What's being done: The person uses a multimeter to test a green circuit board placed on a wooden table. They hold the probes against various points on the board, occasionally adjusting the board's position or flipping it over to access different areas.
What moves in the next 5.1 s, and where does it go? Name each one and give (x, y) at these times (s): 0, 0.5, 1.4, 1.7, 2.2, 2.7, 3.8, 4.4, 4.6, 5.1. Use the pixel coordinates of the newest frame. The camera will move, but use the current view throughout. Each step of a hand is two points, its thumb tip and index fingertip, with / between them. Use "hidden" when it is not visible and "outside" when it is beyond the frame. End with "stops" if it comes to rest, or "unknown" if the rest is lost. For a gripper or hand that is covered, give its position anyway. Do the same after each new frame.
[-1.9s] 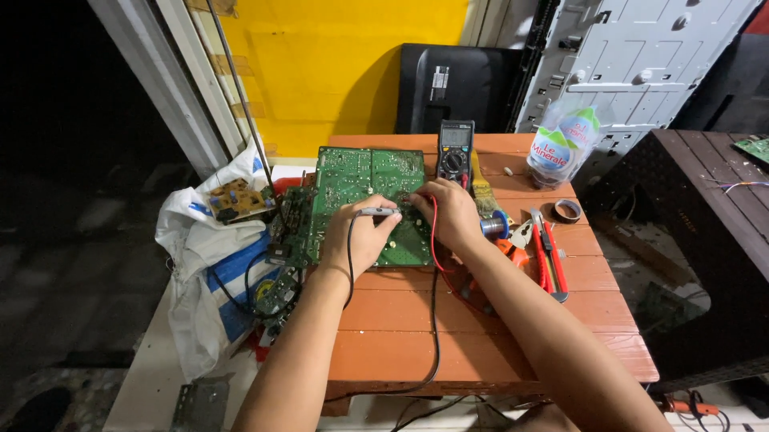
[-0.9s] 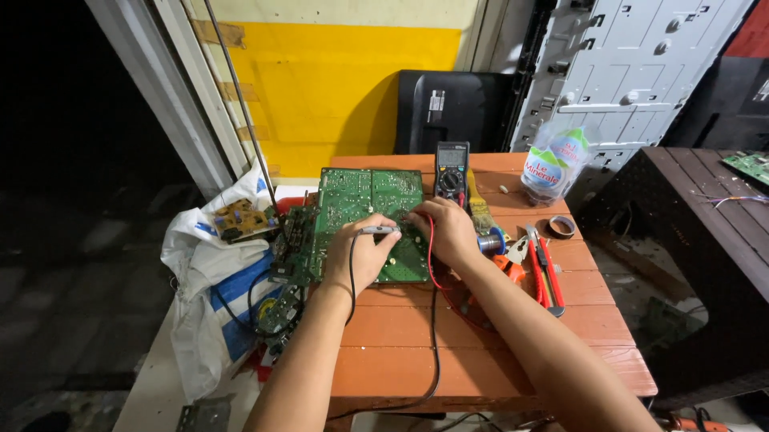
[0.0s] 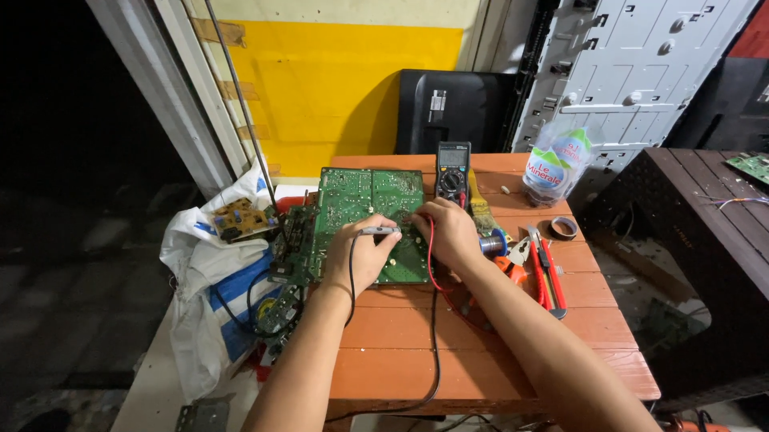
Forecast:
red multimeter test lead: (431, 224) (430, 238) (405, 238) (414, 239) (416, 236) stops

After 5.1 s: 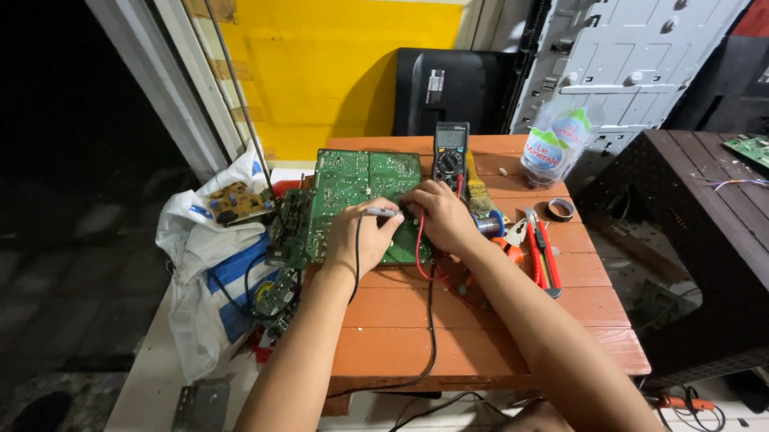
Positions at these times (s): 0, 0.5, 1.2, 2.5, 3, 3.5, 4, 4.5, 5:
red multimeter test lead: (422, 217) (420, 225) (406, 222) (420, 207) (435, 215) (425, 213) (423, 208) (430, 206) (431, 206)
right hand: (410, 209)/(404, 201) (412, 212)/(415, 216) (417, 220)/(411, 201) (420, 203)/(420, 191) (417, 198)/(418, 189) (410, 204)/(411, 197) stops

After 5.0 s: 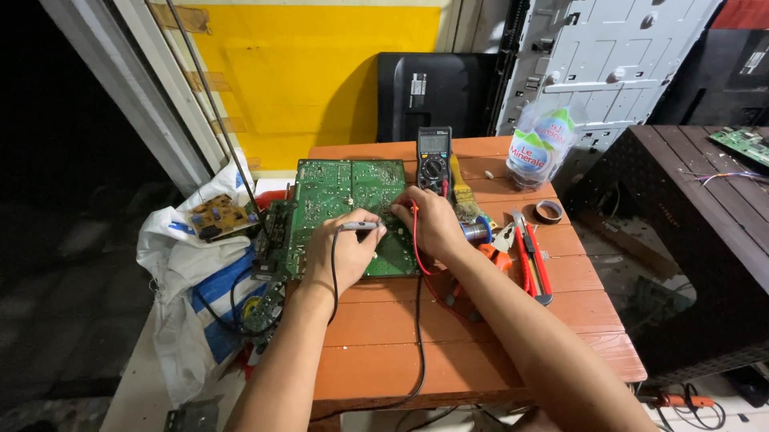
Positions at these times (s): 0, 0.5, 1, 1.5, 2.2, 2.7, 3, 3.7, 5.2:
red multimeter test lead: (415, 214) (416, 214) (406, 218) (409, 218) (410, 220) (407, 222) (408, 224) (406, 228) (434, 204)
left hand: (377, 229)/(377, 226) (378, 229)/(378, 226) (378, 230)/(377, 224) (379, 229)/(379, 224) (380, 231)/(378, 225) (379, 229)/(377, 223) (380, 228)/(377, 221) (377, 230)/(376, 224) (364, 214)/(363, 214)
right hand: (392, 208)/(395, 202) (393, 208)/(395, 201) (394, 212)/(398, 205) (399, 211)/(403, 206) (395, 209)/(399, 205) (395, 211)/(398, 206) (395, 214)/(399, 209) (397, 215)/(400, 210) (405, 192)/(403, 190)

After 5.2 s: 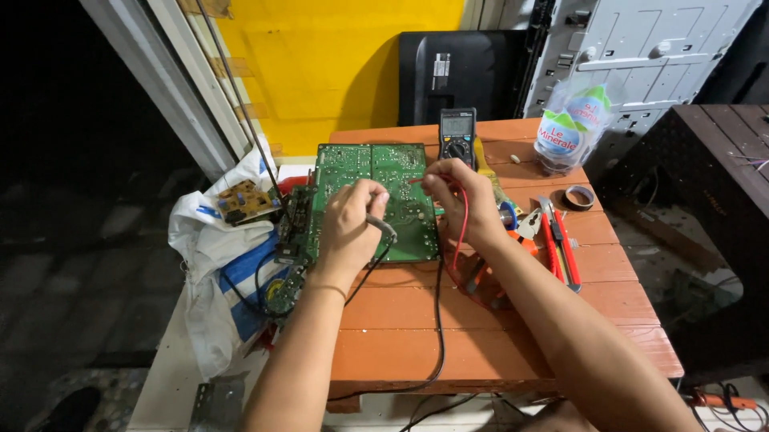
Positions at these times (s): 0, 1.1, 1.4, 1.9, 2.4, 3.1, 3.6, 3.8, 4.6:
grey multimeter probe with black lead: (380, 224) (392, 236) (393, 238) (391, 246) (378, 241) (365, 237) (359, 225) (377, 220) (375, 217)
red multimeter test lead: (458, 188) (445, 180) (448, 179) (448, 179) (438, 187) (438, 184) (444, 202) (438, 198) (438, 207)
left hand: (385, 199)/(384, 199) (396, 201)/(395, 201) (394, 200)/(394, 201) (399, 200)/(401, 204) (403, 191)/(401, 193) (398, 188)/(388, 193) (392, 184)/(380, 203) (411, 202)/(394, 205) (411, 209)/(399, 212)
right hand: (428, 176)/(425, 175) (417, 178)/(416, 185) (420, 174)/(421, 194) (425, 173)/(422, 200) (414, 182)/(405, 194) (421, 179)/(409, 190) (424, 188)/(416, 176) (419, 188)/(410, 181) (416, 194)/(409, 185)

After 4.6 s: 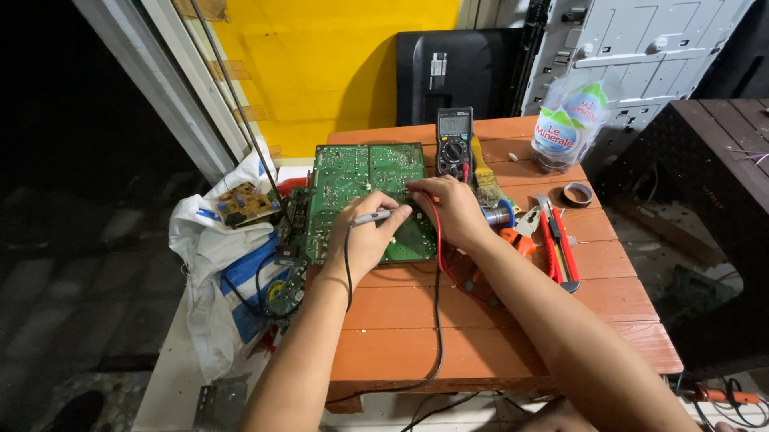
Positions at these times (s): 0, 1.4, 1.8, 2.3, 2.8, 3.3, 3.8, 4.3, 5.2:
grey multimeter probe with black lead: (373, 217) (411, 211) (484, 169) (425, 200) (439, 198) (439, 195) (440, 197) (436, 197) (428, 203)
red multimeter test lead: (435, 206) (430, 246) stops
left hand: (408, 209)/(396, 212) (409, 211)/(408, 211) (352, 152)/(329, 150) (368, 192)/(306, 181) (367, 194)/(309, 178) (365, 194)/(311, 179) (363, 194)/(317, 182) (365, 193)/(321, 178) (359, 195)/(314, 184)
right hand: (413, 194)/(406, 185) (406, 215)/(390, 175) (461, 154)/(472, 153) (399, 200)/(393, 191) (411, 196)/(406, 188) (408, 193)/(405, 188) (411, 198)/(408, 194) (414, 195)/(412, 192) (411, 201)/(406, 196)

